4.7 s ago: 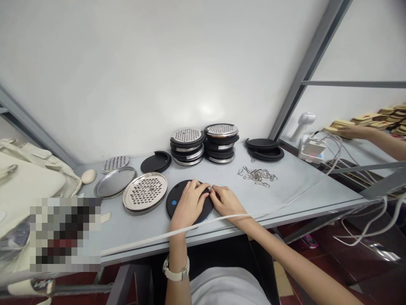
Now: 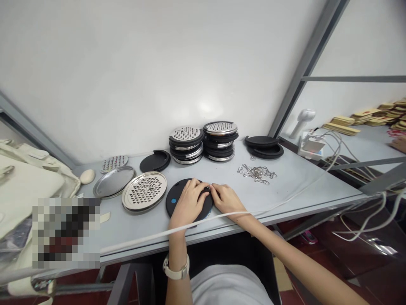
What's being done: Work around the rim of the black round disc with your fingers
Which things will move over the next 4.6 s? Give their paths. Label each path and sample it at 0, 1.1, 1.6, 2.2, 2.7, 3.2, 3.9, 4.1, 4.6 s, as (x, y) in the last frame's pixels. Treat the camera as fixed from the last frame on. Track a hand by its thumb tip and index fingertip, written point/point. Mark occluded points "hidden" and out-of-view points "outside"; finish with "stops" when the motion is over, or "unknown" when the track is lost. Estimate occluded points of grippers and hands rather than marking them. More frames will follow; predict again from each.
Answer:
right hand: (211, 187)/(209, 195) (211, 187)/(210, 195) (211, 187)/(210, 195) (211, 188)/(210, 196) (211, 188)/(211, 196) (212, 188)/(211, 196) (212, 189)/(216, 198) (212, 190)/(217, 198) (213, 186)/(218, 194)

